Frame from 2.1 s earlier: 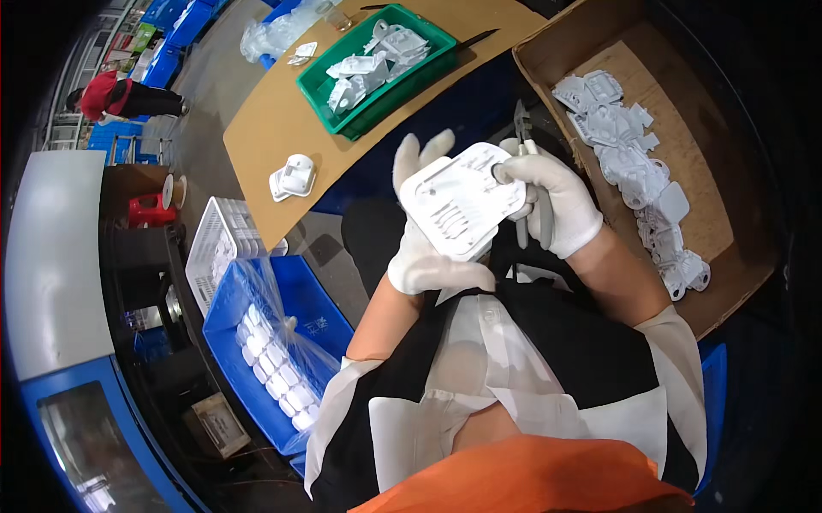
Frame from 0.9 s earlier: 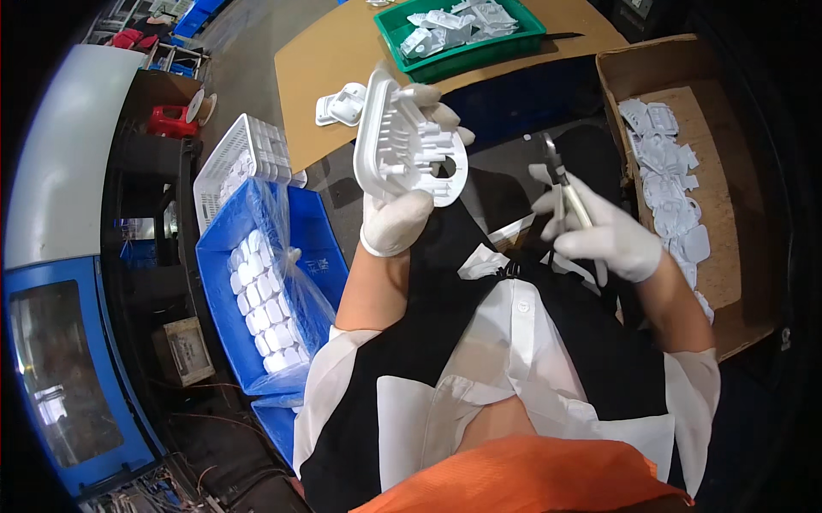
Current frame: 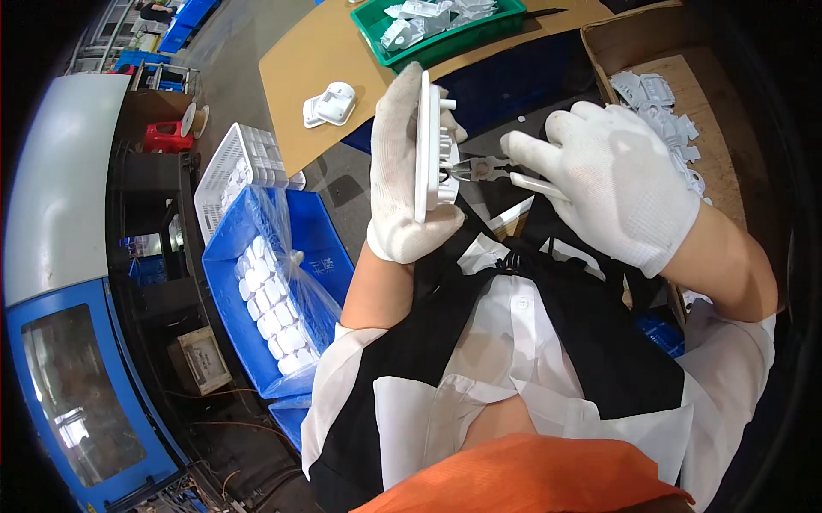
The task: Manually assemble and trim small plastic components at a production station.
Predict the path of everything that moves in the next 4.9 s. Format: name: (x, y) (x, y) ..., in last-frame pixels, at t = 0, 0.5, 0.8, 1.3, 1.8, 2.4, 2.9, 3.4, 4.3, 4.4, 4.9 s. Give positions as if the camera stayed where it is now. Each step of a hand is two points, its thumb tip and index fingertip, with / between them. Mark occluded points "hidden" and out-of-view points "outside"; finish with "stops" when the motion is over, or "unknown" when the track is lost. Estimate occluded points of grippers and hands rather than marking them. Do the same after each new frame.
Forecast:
white-handled cutting pliers: (507, 172) (512, 185) (524, 188) (605, 164) (622, 178) (664, 194) (639, 175) (615, 171) (722, 398) (733, 365) (692, 235)
white molded plastic part: (433, 145) (458, 157) (481, 152) (394, 31) stops
small white plastic scrap: hidden (521, 117) (521, 117) (521, 117) (521, 117) hidden hidden (575, 179) hidden hidden hidden
left hand: (471, 195)/(402, 65) (468, 201)/(452, 106) (491, 188)/(478, 115) (373, 25)/(389, 24) (519, 131)/(519, 126) (527, 155)/(525, 151) (513, 150)/(513, 147) (580, 173)/(584, 163) (566, 205)/(571, 197) (556, 197)/(560, 190) (503, 190)/(507, 181)
right hand: (549, 178)/(531, 149) (552, 194)/(529, 172) (555, 198)/(536, 182) (601, 185)/(588, 173) (620, 197)/(604, 184) (649, 200)/(647, 214) (633, 177)/(624, 188) (590, 174)/(604, 169) (713, 421)/(719, 412) (725, 380)/(729, 374) (683, 258)/(687, 249)

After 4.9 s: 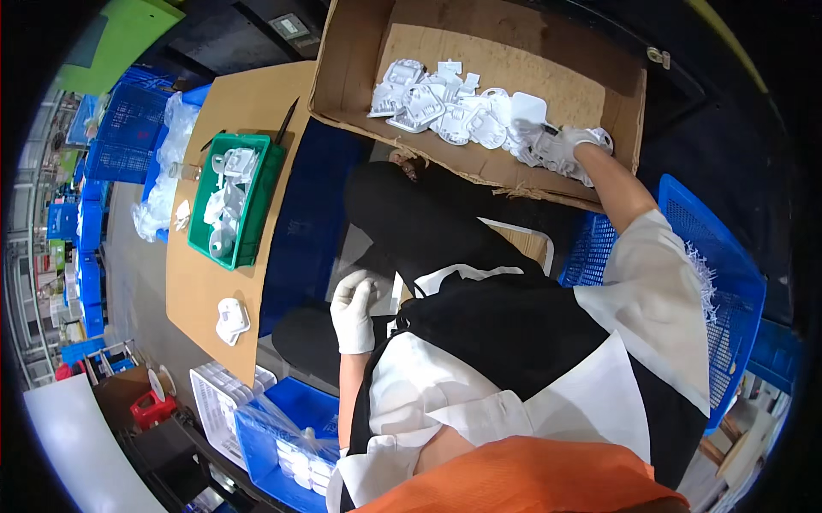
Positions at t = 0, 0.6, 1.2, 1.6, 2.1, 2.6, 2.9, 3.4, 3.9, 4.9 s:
white-handled cutting pliers: (552, 130) (568, 113) (742, 233) (547, 150) (557, 134) (329, 138) (294, 173) (360, 265) (353, 282) (365, 266)
white molded plastic part: hidden hidden hidden hidden (551, 147) (354, 238) (293, 290) (269, 303) (273, 305) (297, 272)
left hand: (369, 278)/(368, 269) (378, 268)/(379, 260) (368, 239)/(371, 237) (373, 249)/(376, 247) (361, 262)/(364, 259) (302, 274)/(354, 199) (258, 321)/(294, 234) (262, 342)/(253, 246) (284, 344)/(258, 256) (313, 297)/(278, 233)
right hand: (563, 153)/(560, 142) (567, 126)/(573, 117) (747, 234)/(749, 208) (553, 160)/(565, 150) (564, 141)/(565, 132) (358, 183)/(364, 170) (316, 214)/(300, 183) (399, 259)/(357, 240) (386, 269)/(358, 253) (393, 244)/(380, 242)

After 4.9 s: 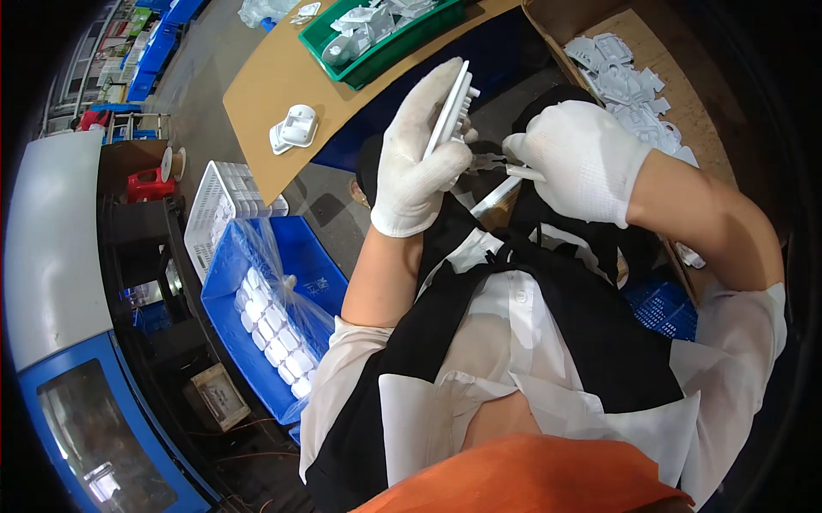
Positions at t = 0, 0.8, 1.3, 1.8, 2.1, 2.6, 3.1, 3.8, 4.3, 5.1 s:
white-handled cutting pliers: (507, 165) (568, 160) (566, 148) (692, 135) (689, 129) (682, 116) (576, 104) (542, 122) (528, 119) (494, 140)
white molded plastic part: (452, 118) (364, 124) (340, 44) hidden hidden hidden hidden hidden hidden hidden
white molded plastic part: hidden hidden hidden (684, 168) (675, 168) (649, 128) (460, 120) (395, 99) (395, 78) (432, 88)
left hand: (462, 154)/(452, 68) (334, 126)/(357, 110) (304, 47)/(337, 39) (396, 101)/(411, 103) (405, 116)/(418, 114) (547, 164)/(519, 95) (488, 147)/(454, 83) (343, 101)/(405, 58) (339, 83)/(400, 42) (432, 102)/(435, 53)
right hand: (554, 167)/(535, 155) (603, 122)/(542, 151) (588, 134)/(545, 137) (674, 149)/(685, 140) (691, 166)/(691, 156) (667, 137)/(676, 115) (559, 156)/(548, 109) (576, 161)/(542, 103) (568, 155)/(544, 102) (550, 158)/(516, 127)

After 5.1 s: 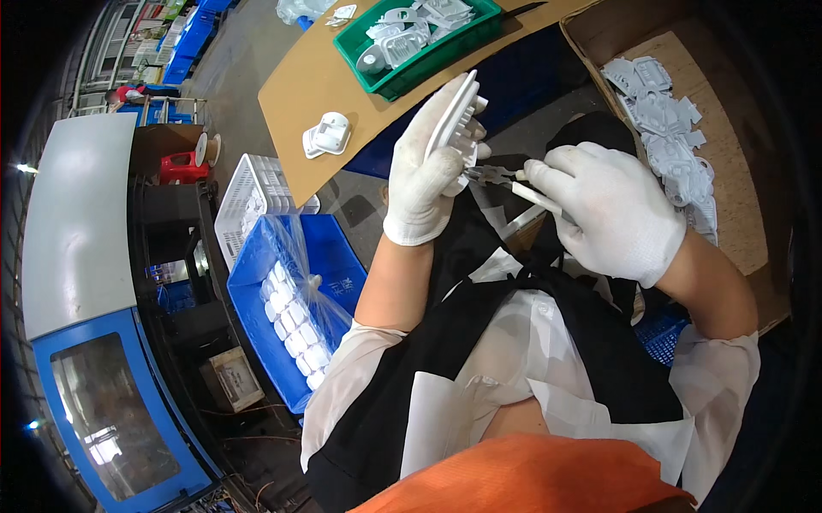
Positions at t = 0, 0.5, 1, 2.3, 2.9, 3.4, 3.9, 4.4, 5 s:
white-handled cutting pliers: (516, 182) (521, 194) (571, 194) (722, 157) (563, 189) (562, 212) (561, 215) (594, 207) (729, 239)
white molded plastic part: (456, 128) (488, 139) (457, 96) hidden hidden hidden hidden hidden hidden
white molded plastic part: hidden hidden hidden (686, 165) (466, 152) (503, 148) (522, 157) (498, 131) hidden
left hand: (451, 153)/(463, 85) (488, 149)/(496, 117) (426, 71)/(456, 67) (516, 150)/(535, 136) (491, 175)/(478, 93) (526, 197)/(515, 93) (550, 198)/(534, 111) (487, 101)/(503, 94) (496, 133)/(502, 135)
right hand: (571, 205)/(540, 172) (555, 206)/(550, 194) (579, 223)/(577, 192) (706, 178)/(717, 162) (595, 229)/(572, 167) (600, 243)/(574, 190) (596, 235)/(571, 194) (614, 236)/(607, 211) (720, 242)/(724, 249)

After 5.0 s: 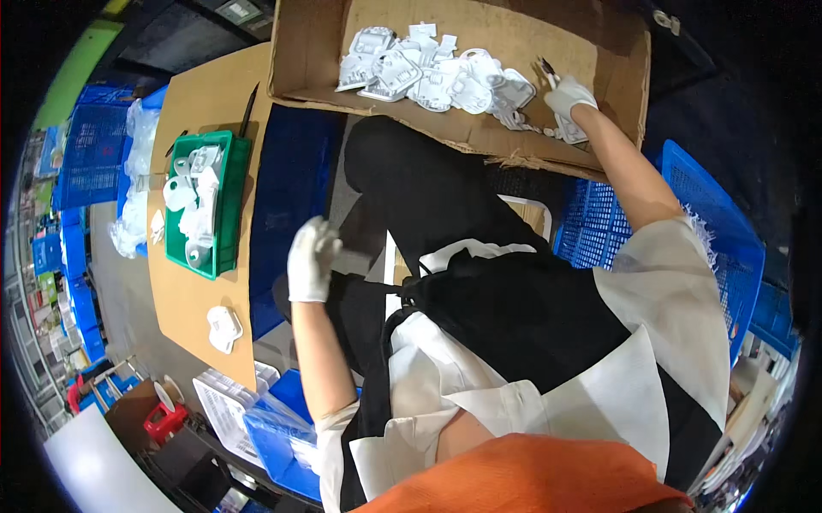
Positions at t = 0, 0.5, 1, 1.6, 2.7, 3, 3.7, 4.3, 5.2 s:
white-handled cutting pliers: (551, 77) (572, 85) (378, 134) (357, 263) (369, 268) (376, 267) (639, 77) (460, 77) (321, 210)
white molded plastic part: (569, 126) (567, 121) (319, 242) (228, 382) (257, 330) (272, 317) (193, 216) hidden hidden
white molded plastic part: hidden hidden hidden hidden hidden hidden hidden (488, 77) (280, 292)
left hand: (307, 226)/(317, 218) (325, 260)/(334, 248) (398, 257)/(292, 201) (284, 349)/(234, 246) (323, 315)/(262, 244) (331, 301)/(280, 233) (182, 220)/(201, 199) (290, 260)/(306, 249) (295, 308)/(250, 237)
right hand: (546, 90)/(557, 88) (567, 103)/(579, 97) (378, 176)/(371, 168) (406, 247)/(347, 241) (414, 257)/(378, 246) (415, 254)/(383, 248) (628, 103)/(639, 80) (471, 83)/(465, 73) (346, 230)/(298, 207)

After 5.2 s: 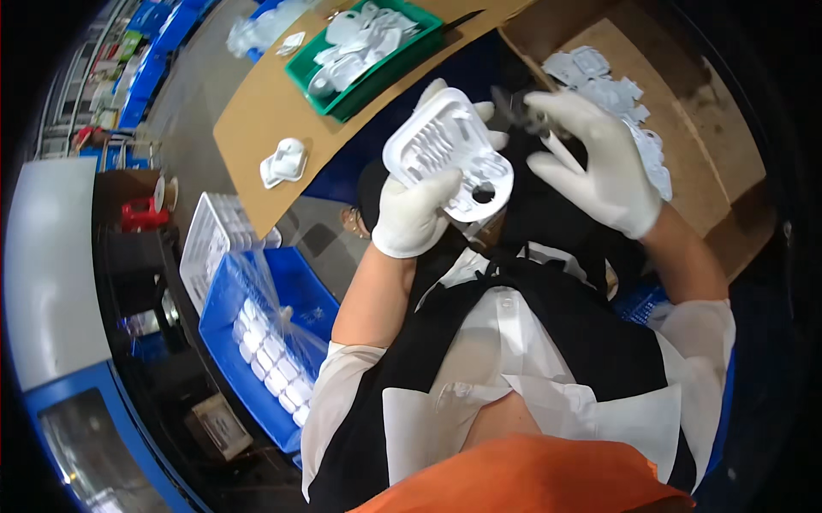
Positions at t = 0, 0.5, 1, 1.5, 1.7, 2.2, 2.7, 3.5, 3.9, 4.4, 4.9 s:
white-handled cutting pliers: (542, 128) (508, 194) (508, 197) (510, 198) (507, 198) (509, 205) (583, 184) (686, 173) (666, 142) (507, 176) (509, 205)
white molded plastic part: (448, 154) (435, 156) (451, 156) (462, 156) (459, 154) (473, 165) (308, 59) hidden hidden hidden hidden
white molded plastic part: hidden hidden hidden (678, 179) (678, 179) (678, 179) (678, 179) (675, 185) (656, 148) (461, 168) (427, 174)
left hand: (464, 174)/(453, 94) (450, 189)/(431, 96) (477, 185)/(448, 108) (485, 180)/(456, 113) (481, 176)/(454, 110) (497, 186)/(473, 128) (296, 59)/(316, 49) (383, 145)/(404, 148) (464, 161)/(470, 148) (460, 181)/(440, 107) (427, 208)/(415, 93)
right hand: (543, 159)/(529, 110) (537, 210)/(511, 169) (537, 202)/(519, 180) (533, 201)/(518, 180) (535, 200)/(522, 183) (535, 208)/(531, 203) (599, 168)/(571, 184) (684, 189)/(692, 182) (662, 154)/(671, 149) (507, 222)/(479, 163) (543, 221)/(512, 184)

